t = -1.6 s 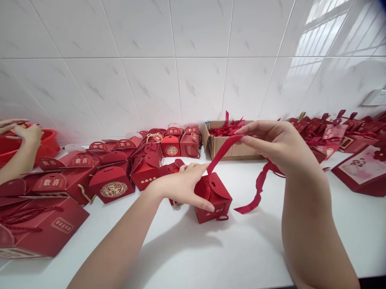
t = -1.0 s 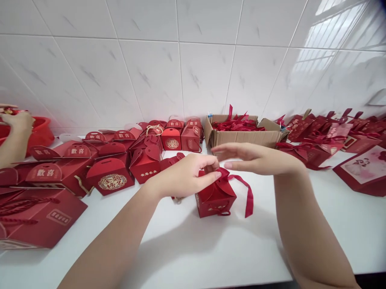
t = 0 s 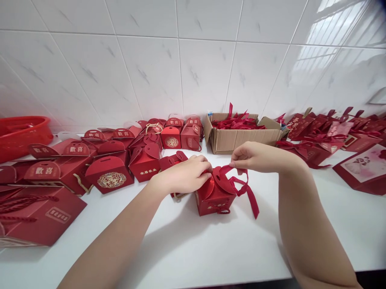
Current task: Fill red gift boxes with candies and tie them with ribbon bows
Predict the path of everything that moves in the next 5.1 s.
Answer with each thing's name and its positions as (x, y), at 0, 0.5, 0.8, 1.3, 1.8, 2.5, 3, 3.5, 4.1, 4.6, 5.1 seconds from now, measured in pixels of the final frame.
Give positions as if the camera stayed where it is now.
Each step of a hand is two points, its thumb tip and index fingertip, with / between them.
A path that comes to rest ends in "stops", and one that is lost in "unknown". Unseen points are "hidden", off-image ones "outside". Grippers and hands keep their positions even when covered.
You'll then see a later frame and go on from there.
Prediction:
red gift box with petal flaps and red cord: (215, 193) (215, 195) (216, 195) (212, 194) (213, 194) (212, 196) (212, 197) (210, 198) (206, 197) (206, 197) (203, 206)
red satin ribbon: (238, 178) (237, 184) (237, 183) (236, 184) (228, 155) (223, 186) (220, 187) (218, 188) (191, 157) (170, 156) (176, 165)
left hand: (212, 173)/(212, 178) (214, 173)/(215, 178) (220, 177)/(219, 175) (219, 165)/(219, 160) (216, 160)/(203, 159) (200, 179)/(199, 153) (200, 181)/(201, 156) (200, 176)/(197, 179) (151, 119)/(149, 116) (115, 111)/(120, 111) (114, 108)/(115, 110)
right hand: (233, 167)/(238, 173) (231, 177)/(244, 177) (233, 178)/(242, 179) (229, 177)/(231, 175) (232, 132)/(227, 139) (210, 173)/(212, 175) (205, 174)/(209, 179) (205, 176)/(208, 180) (238, 197)/(224, 165) (227, 181)/(213, 164) (262, 184)/(254, 188)

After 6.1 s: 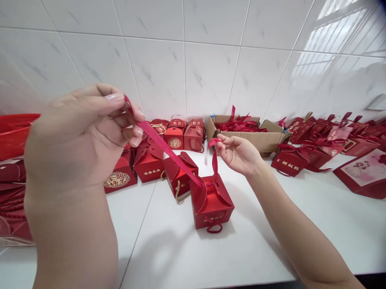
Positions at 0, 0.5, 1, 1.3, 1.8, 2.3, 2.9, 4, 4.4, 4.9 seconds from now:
red gift box with petal flaps and red cord: (212, 202) (212, 201) (212, 192) (212, 194) (214, 195) (214, 197) (214, 195) (214, 203) (210, 201) (215, 201)
red satin ribbon: (181, 165) (182, 162) (182, 153) (211, 155) (220, 153) (226, 156) (224, 160) (221, 163) (210, 185) (209, 186)
right hand: (220, 145)/(221, 136) (222, 143)/(217, 139) (233, 130)/(238, 124) (218, 148)/(221, 135) (224, 139)/(231, 134) (226, 150)/(227, 143) (231, 153)/(224, 163) (240, 159)/(239, 154) (256, 181)/(256, 180) (219, 185)/(218, 180)

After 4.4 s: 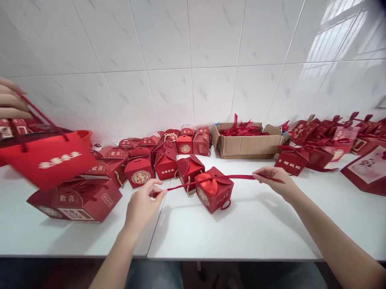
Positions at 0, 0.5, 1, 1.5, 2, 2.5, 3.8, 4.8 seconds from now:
red gift box with petal flaps and red cord: (214, 189) (217, 192) (214, 196) (218, 201) (214, 203) (211, 200) (295, 176) (295, 176)
red satin ribbon: (214, 177) (213, 177) (213, 184) (211, 183) (216, 185) (212, 181) hidden (335, 164)
red gift box with gold cord: (190, 173) (190, 173) (190, 173) (190, 173) (190, 173) (190, 173) (190, 173) (207, 155)
red gift box with gold emblem and red cord: (51, 159) (51, 159) (51, 159) (51, 159) (51, 159) (51, 159) (129, 192) (185, 154)
left hand: (165, 188)/(163, 185) (208, 182)/(208, 180) (200, 190)/(197, 196) (215, 189)/(219, 184) (209, 189)/(220, 190) (194, 180)/(197, 183) (142, 196)/(122, 183) (199, 161)/(186, 150)
right hand: (252, 174)/(254, 175) (220, 177)/(221, 175) (241, 194)/(246, 199) (215, 185)/(221, 189) (221, 191)/(222, 196) (231, 185)/(237, 188) unknown

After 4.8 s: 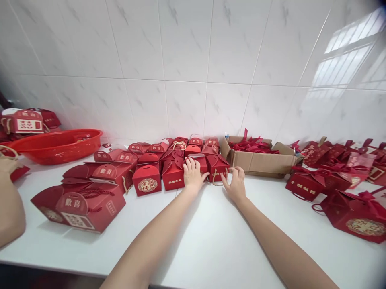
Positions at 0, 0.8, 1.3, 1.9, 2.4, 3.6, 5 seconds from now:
red gift box with gold cord: (218, 168) (220, 167) (220, 167) (220, 167) (220, 167) (220, 168) (209, 165)
red gift box with gold emblem and red cord: (196, 165) (197, 168) (197, 168) (197, 168) (197, 168) (212, 189) (190, 164)
red gift box with gold emblem: (147, 179) (146, 177) (148, 177) (183, 216) hidden (252, 177) (252, 177)
red gift box with petal flaps and gold lettering: (173, 173) (175, 173) (171, 173) (210, 210) (274, 236) (271, 181) (271, 181)
red double-happiness gift box: (89, 209) (89, 209) (89, 209) (89, 209) (89, 209) (89, 209) (82, 211)
left hand: (209, 173)/(197, 161) (174, 180)/(170, 166) (149, 170)/(142, 165) (187, 225)/(169, 196) unknown
right hand: (224, 176)/(228, 172) (210, 190)/(208, 184) (173, 185)/(172, 167) (224, 220)/(211, 207) (298, 260)/(277, 241) (234, 171)/(233, 160) (72, 229)/(129, 182)

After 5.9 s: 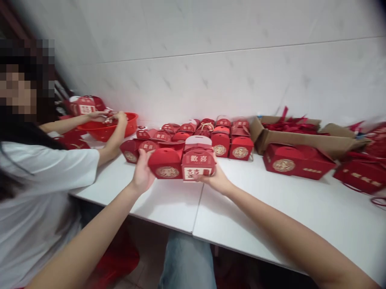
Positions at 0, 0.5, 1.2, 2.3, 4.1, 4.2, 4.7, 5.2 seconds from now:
red gift box with gold emblem: (166, 163) (240, 158) (246, 160) stops
red double-happiness gift box: (198, 162) (265, 160) (275, 162) stops
red gift box with gold emblem: (131, 152) (131, 152) (138, 153) (199, 153) stops
red double-happiness gift box with gold cord: (150, 149) (150, 149) (159, 153) (221, 156) stops
red double-happiness gift box with loose flap: (156, 136) (156, 136) (156, 136) (156, 136) (148, 155) (151, 165) (315, 198) (315, 198)
red double-happiness gift box: hidden hidden hidden (167, 141) (177, 148) stops
red double-happiness gift box: hidden hidden (172, 129) (172, 129) (172, 129) (172, 129) (172, 129) (163, 135)
left hand: (144, 148)/(165, 148) (239, 165)/(228, 149) (123, 147)/(134, 147) (178, 142)/(165, 128) (134, 153)/(131, 143) (139, 160)/(137, 148) (169, 126)/(163, 122) (166, 132)/(158, 132)
right hand: (193, 175)/(208, 147) (266, 167)/(286, 155) (154, 171)/(169, 153) (204, 179)/(200, 162) (201, 183)/(196, 162) (197, 188)/(196, 163) (179, 240)/(166, 226) (180, 214)/(172, 199)

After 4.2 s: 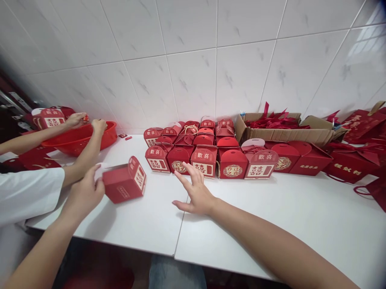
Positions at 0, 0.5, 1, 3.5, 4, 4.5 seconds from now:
red double-happiness gift box with loose flap: (124, 181) (301, 194) stops
red double-happiness gift box: (153, 136) (153, 136) (141, 144) (256, 184) (257, 184) (258, 193)
bunch of red ribbons: (274, 121) (274, 121) (274, 121) (273, 117) (239, 14) (158, 175)
left hand: (108, 177)/(106, 163) (144, 134)/(138, 130) (142, 141)/(135, 141) (238, 190)/(230, 168) (244, 194)/(231, 168) (247, 197)/(235, 171)
right hand: (177, 202)/(174, 174) (150, 277)/(133, 260) (155, 239)/(146, 221) (275, 103)/(274, 104) outside (165, 150)/(173, 152)

